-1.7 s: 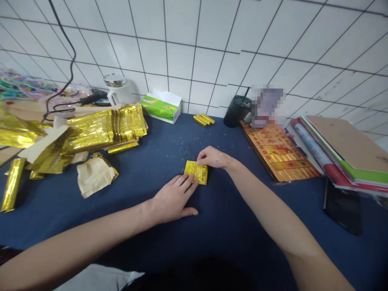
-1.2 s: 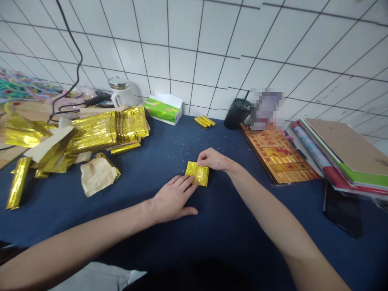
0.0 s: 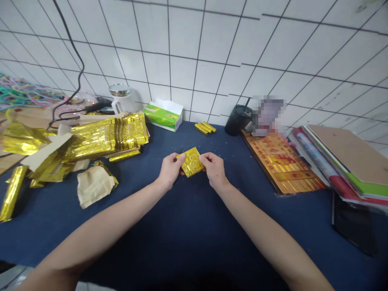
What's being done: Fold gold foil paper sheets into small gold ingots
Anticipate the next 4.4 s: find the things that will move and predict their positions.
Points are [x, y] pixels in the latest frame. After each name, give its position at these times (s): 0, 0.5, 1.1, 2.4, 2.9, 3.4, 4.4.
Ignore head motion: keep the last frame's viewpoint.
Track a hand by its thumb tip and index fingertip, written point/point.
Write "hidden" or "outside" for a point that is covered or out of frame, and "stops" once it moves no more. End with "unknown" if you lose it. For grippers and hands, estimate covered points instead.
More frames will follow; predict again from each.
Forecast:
left hand: [188, 154]/[185, 160] [186, 153]/[185, 159] [186, 158]/[185, 160] [181, 151]/[180, 162] stops
right hand: [199, 157]/[199, 160] [200, 156]/[199, 160] [207, 150]/[206, 164] [197, 159]/[197, 169] [199, 159]/[198, 168] [203, 155]/[202, 167] [201, 157]/[197, 167]

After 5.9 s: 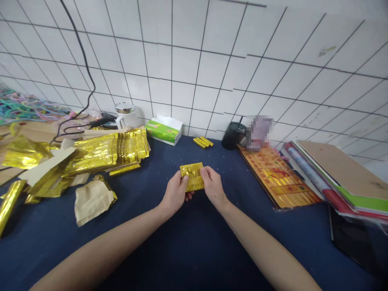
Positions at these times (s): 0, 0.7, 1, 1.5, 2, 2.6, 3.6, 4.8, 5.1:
small folded gold foil sheet: [193, 177] [194, 178] [195, 191] [195, 197] [189, 194] [192, 196] [191, 196] stops
left hand: [190, 175]/[190, 178] [190, 175]/[189, 183] [188, 197]/[192, 193] [198, 237]/[199, 207] [199, 247]/[200, 207] [197, 249]/[198, 213] [196, 252]/[198, 215] stops
right hand: [201, 168]/[201, 178] [200, 168]/[201, 177] [193, 179]/[197, 186] [194, 181]/[198, 180] [189, 227]/[187, 192] [201, 219]/[196, 202] [193, 226]/[189, 193] [186, 227]/[182, 190] [186, 221]/[180, 194]

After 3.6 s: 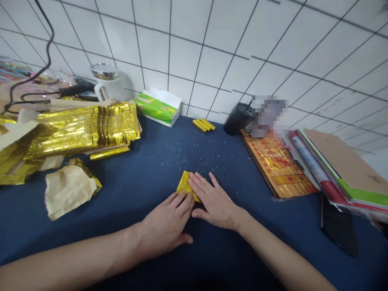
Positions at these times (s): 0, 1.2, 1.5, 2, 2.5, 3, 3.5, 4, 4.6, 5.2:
left hand: [192, 242]/[195, 204] [192, 244]/[197, 203] [192, 245]/[196, 204] [195, 243]/[195, 202] [186, 210]/[191, 196] [185, 201]/[187, 198] [183, 193]/[188, 194] [184, 192]/[185, 194] [181, 190]/[183, 190] [183, 194]/[182, 194]
right hand: [190, 216]/[187, 181] [183, 220]/[179, 179] [184, 214]/[176, 183] [200, 195]/[197, 193] [202, 200]/[194, 198] [201, 196]/[196, 197] [202, 191]/[198, 194] [201, 194]/[196, 196] [201, 189]/[199, 194] [202, 190]/[199, 193]

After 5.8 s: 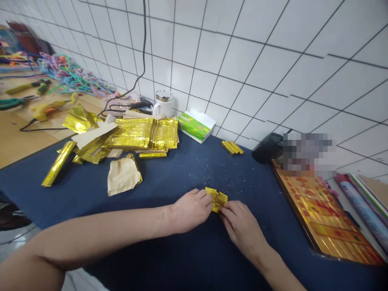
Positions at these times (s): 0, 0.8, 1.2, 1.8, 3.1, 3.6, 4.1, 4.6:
small folded gold foil sheet: [216, 200] [219, 199] [220, 201] [219, 199] [216, 201] [218, 200] [224, 210] [224, 220]
left hand: [206, 212]/[207, 210] [208, 208]/[214, 209] [210, 200]/[214, 205] [211, 192]/[214, 191] [210, 193]/[211, 194] [215, 192]/[213, 193] [233, 204]/[229, 214] [227, 213]/[229, 222]
right hand: [225, 214]/[218, 214] [226, 209]/[217, 209] [227, 209]/[219, 211] [227, 195]/[223, 196] [223, 198]/[222, 201] [225, 198]/[223, 201] [240, 208]/[234, 209] [239, 211]/[234, 213]

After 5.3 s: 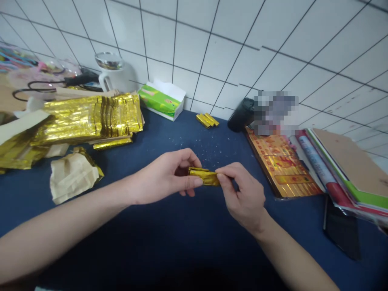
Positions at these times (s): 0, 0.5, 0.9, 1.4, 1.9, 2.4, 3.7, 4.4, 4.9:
small folded gold foil sheet: [204, 177] [206, 175] [217, 172] [207, 186] [208, 188] [209, 187] [190, 207] [193, 204] [196, 197]
left hand: [203, 184]/[203, 175] [206, 175]/[204, 167] [208, 187]/[204, 172] [209, 190]/[187, 197] [199, 194]/[203, 187] [200, 190]/[199, 188] [189, 198]/[198, 207] [187, 195]/[191, 206] [192, 188]/[192, 197]
right hand: [222, 174]/[215, 176] [227, 182]/[218, 178] [236, 176]/[231, 176] [225, 185]/[219, 187] [227, 188]/[222, 188] [232, 189]/[225, 187] [213, 200]/[203, 205] [212, 195]/[201, 197] [214, 190]/[204, 189]

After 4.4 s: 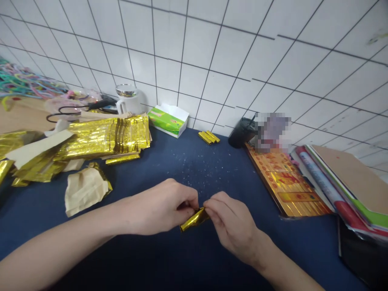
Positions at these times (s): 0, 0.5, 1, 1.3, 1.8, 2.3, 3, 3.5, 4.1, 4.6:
small folded gold foil sheet: [195, 219] [197, 212] [202, 205] [205, 200] [209, 204] [210, 201] [210, 195] [207, 196] [210, 197] [198, 215]
left hand: [189, 210]/[192, 221] [194, 203]/[194, 213] [191, 196]/[194, 204] [198, 194]/[198, 194] [211, 228]/[204, 198] [206, 213]/[206, 206] [201, 191]/[200, 193] [201, 186]/[195, 197] [203, 187]/[199, 196] [194, 208]/[197, 217]
right hand: [213, 211]/[203, 213] [214, 205]/[205, 205] [216, 198]/[215, 209] [222, 199]/[221, 208] [231, 205]/[225, 204] [230, 200]/[224, 204] [228, 196]/[223, 200] [224, 194]/[220, 201] [224, 199]/[214, 196] [216, 211]/[208, 213]

